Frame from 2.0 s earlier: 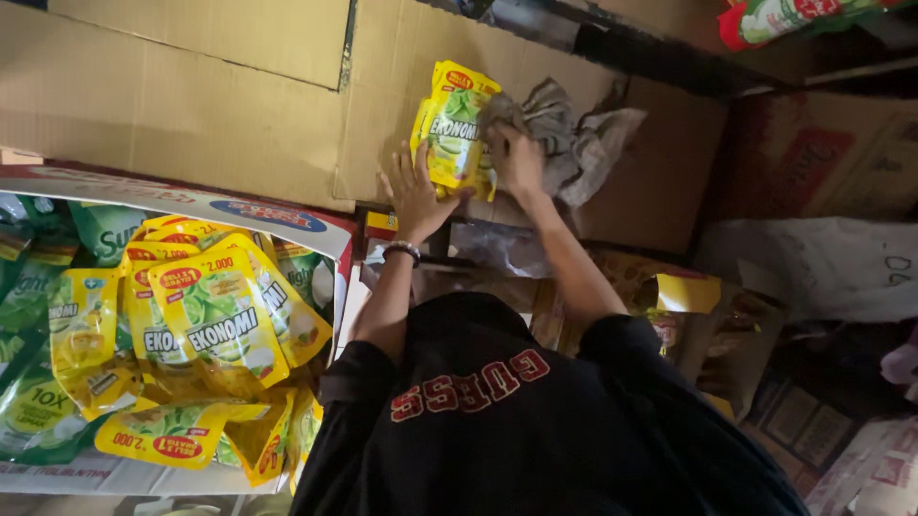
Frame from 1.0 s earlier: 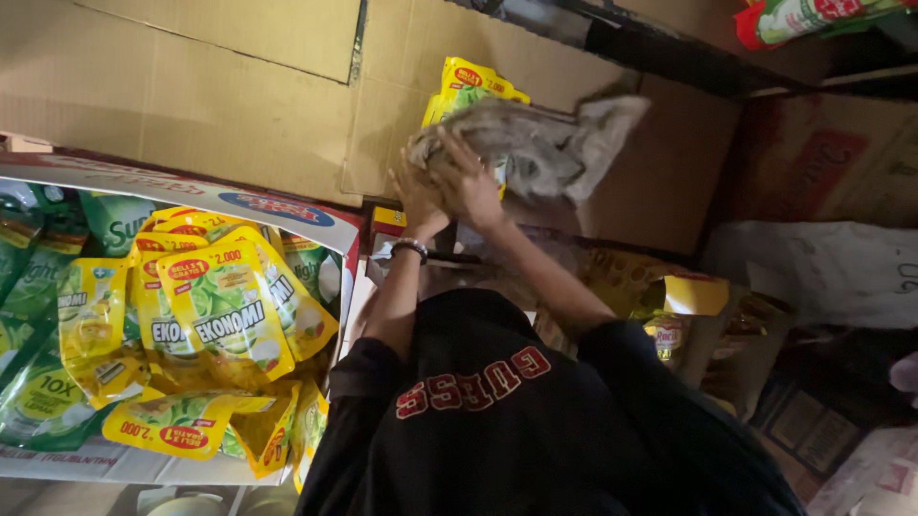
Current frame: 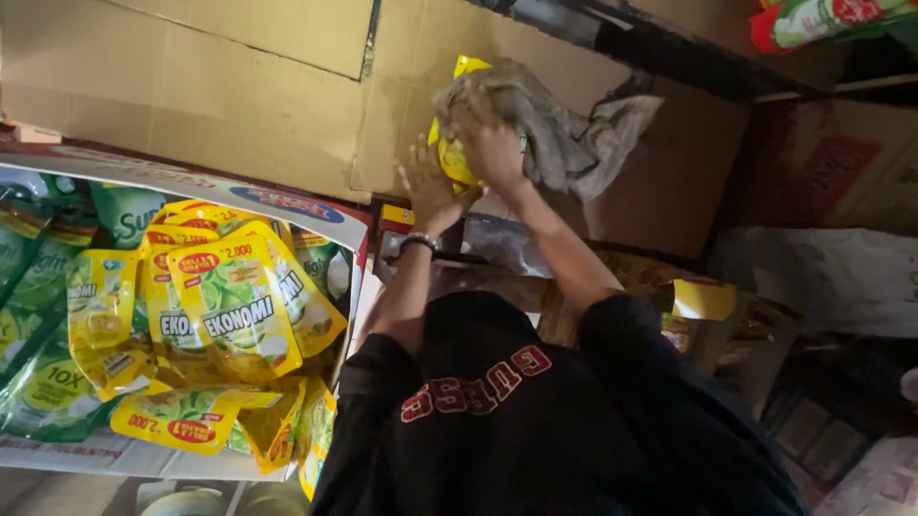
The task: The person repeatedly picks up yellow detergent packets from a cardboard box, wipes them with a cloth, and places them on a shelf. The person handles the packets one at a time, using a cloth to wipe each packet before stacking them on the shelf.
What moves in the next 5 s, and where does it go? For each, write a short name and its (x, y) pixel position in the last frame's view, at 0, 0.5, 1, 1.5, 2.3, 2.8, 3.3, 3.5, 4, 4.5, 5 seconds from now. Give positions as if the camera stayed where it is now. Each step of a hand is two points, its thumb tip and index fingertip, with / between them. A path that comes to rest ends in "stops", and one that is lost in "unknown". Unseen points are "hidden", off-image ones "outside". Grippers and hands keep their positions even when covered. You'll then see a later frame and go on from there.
grey-brown wiping cloth: (548, 132) (545, 138) (549, 123) (557, 141) (591, 101) (581, 102) (604, 134) (585, 144) (589, 144) (587, 140) (574, 149)
yellow Ekonomi detergent packet: (465, 125) (476, 109) (468, 130) (482, 117) (480, 123) (479, 131) (490, 130) (477, 125) (476, 120) (456, 110) (404, 79)
left hand: (486, 190)/(431, 141) (471, 184)/(430, 139) (484, 191)/(430, 142) (474, 200)/(429, 136) (487, 179)/(425, 137) (489, 182)/(427, 139) (489, 182)/(429, 139) (487, 179)/(429, 138) (490, 189)/(428, 138) (442, 139)/(421, 128) (402, 131)/(380, 111)
right hand: (467, 124)/(464, 112) (461, 149)/(455, 139) (468, 135)/(466, 130) (490, 207)/(489, 198) (515, 103)/(510, 93) (503, 83)/(503, 75) (553, 156)/(553, 150) (514, 166)/(513, 155) (498, 159)/(502, 139) (496, 156)/(504, 126) (477, 143)/(475, 121)

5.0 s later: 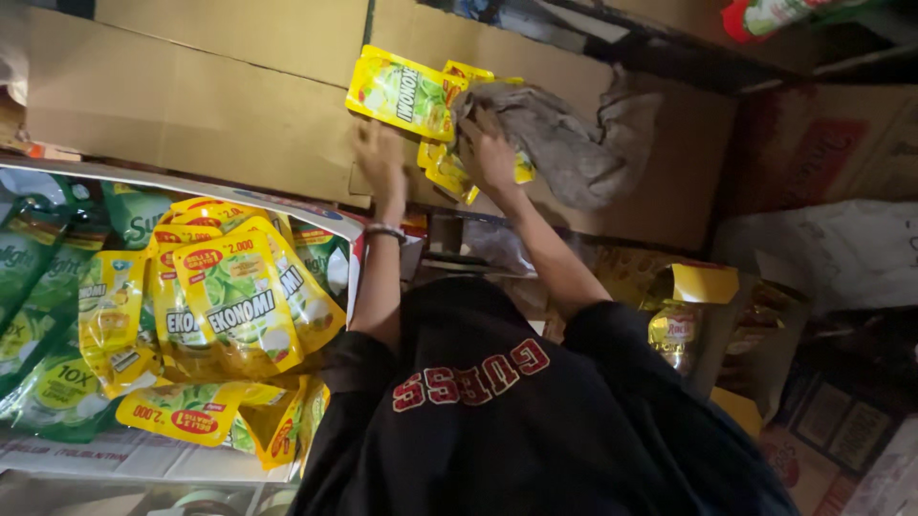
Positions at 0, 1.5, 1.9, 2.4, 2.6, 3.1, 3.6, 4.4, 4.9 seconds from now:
grey-brown wiping cloth: (559, 140) (553, 114) (544, 133) (546, 107) (540, 116) (582, 120) (568, 135) stops
yellow Ekonomi detergent packet: (403, 93) (403, 93) (403, 93) (403, 93) (403, 93) (403, 93) (403, 93) (373, 95) (379, 98)
yellow Ekonomi detergent packet: (502, 143) (468, 139) (468, 98) (467, 105) (466, 108) (464, 117) (464, 117) (464, 117) (472, 137)
yellow Ekonomi detergent packet: (456, 169) (456, 169) (460, 163) (465, 155) (463, 165) (470, 155) (457, 166) (439, 181) (445, 190)
left hand: (393, 131)/(371, 115) (447, 160)/(419, 134) (443, 162)/(417, 133) (452, 156)/(416, 132) (453, 155)/(415, 129) (457, 159)/(408, 130) (437, 152)/(399, 128) (461, 117)/(442, 87) (452, 114)/(447, 105)
right hand: (466, 140)/(462, 119) (477, 126)/(477, 119) (461, 196)/(464, 191) (479, 133)/(478, 125) (482, 153)/(481, 145) (542, 150)/(547, 138) (503, 169)/(503, 165) (504, 158)/(506, 151) (507, 156)/(510, 149)

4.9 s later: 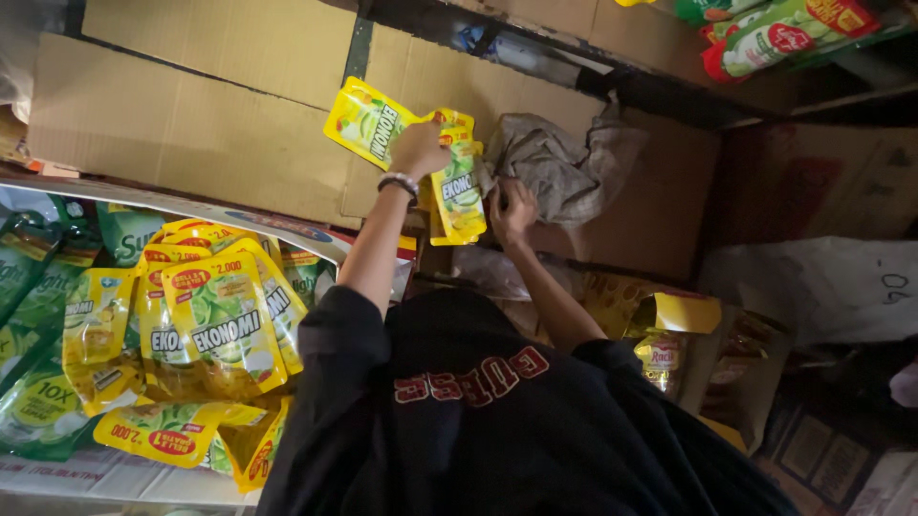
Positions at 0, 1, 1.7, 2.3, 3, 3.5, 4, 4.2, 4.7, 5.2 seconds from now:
grey-brown wiping cloth: (564, 166) (564, 154) (490, 92) (547, 132) (550, 126) (550, 126) (550, 126) (550, 126) (495, 112) (450, 118)
yellow Ekonomi detergent packet: (373, 126) (423, 98) (399, 104) (455, 138) (462, 136) (459, 123) (343, 132) (327, 127) stops
yellow Ekonomi detergent packet: (459, 191) (428, 166) (419, 176) (412, 176) (412, 191) (396, 174) (439, 200) (427, 200) stops
yellow Ekonomi detergent packet: (436, 218) (471, 144) (469, 177) (468, 205) (470, 198) (465, 191) (391, 160) (393, 173) (400, 164) (407, 189)
yellow Ekonomi detergent packet: (453, 126) hidden hidden hidden hidden (392, 141) (357, 187) (351, 187) stops
left hand: (445, 145)/(440, 136) (393, 161)/(382, 147) (395, 155)/(392, 147) (392, 154)/(392, 148) (437, 173)/(403, 136) (435, 214)/(446, 177) (348, 190)/(345, 180) (350, 188)/(312, 176) (437, 205)/(392, 163) (398, 208)/(375, 170)
right hand: (498, 186)/(501, 180) (535, 163)/(531, 166) (414, 108)/(414, 88) (503, 133)/(516, 118) (481, 157)/(505, 147) (481, 137)/(496, 112) (416, 221)/(404, 184) (478, 160)/(490, 118) (459, 130)/(472, 117) (416, 153)/(415, 119)

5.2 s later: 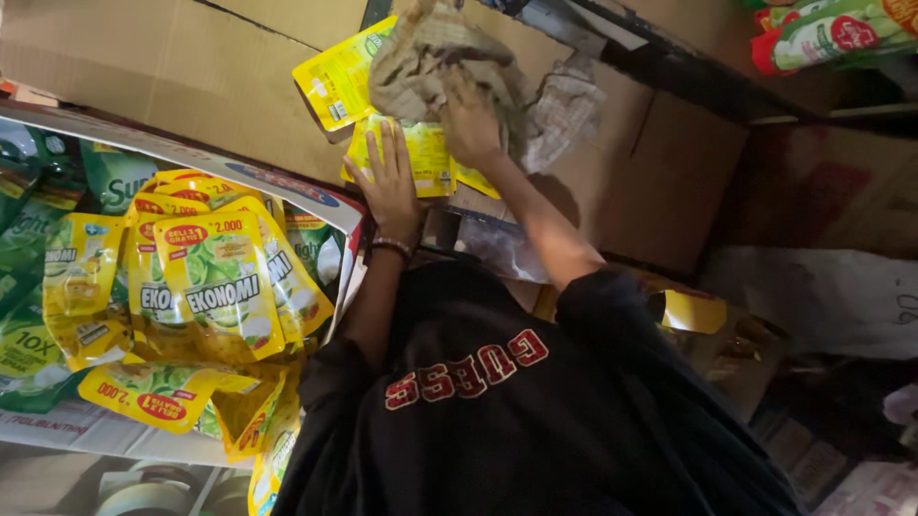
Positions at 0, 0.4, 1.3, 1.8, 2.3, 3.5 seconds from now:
grey-brown wiping cloth: (480, 83) (472, 113) (525, 113) (494, 129) (558, 119) (566, 91)
yellow Ekonomi detergent packet: (475, 172) (475, 172) (475, 172) (475, 172) (475, 172) (476, 142)
yellow Ekonomi detergent packet: (426, 155) (420, 168) (423, 135) (422, 134) (421, 134) (413, 132)
left hand: (414, 174)/(395, 130) (408, 175)/(402, 149) (433, 178)/(388, 127) (410, 179)/(392, 134) (436, 193)/(427, 131) (463, 189)/(454, 158)
right hand: (438, 117)/(442, 80) (423, 150)/(421, 117) (501, 160)/(503, 145) (423, 182)/(423, 162) (584, 158)/(578, 149) (514, 109)/(514, 105)

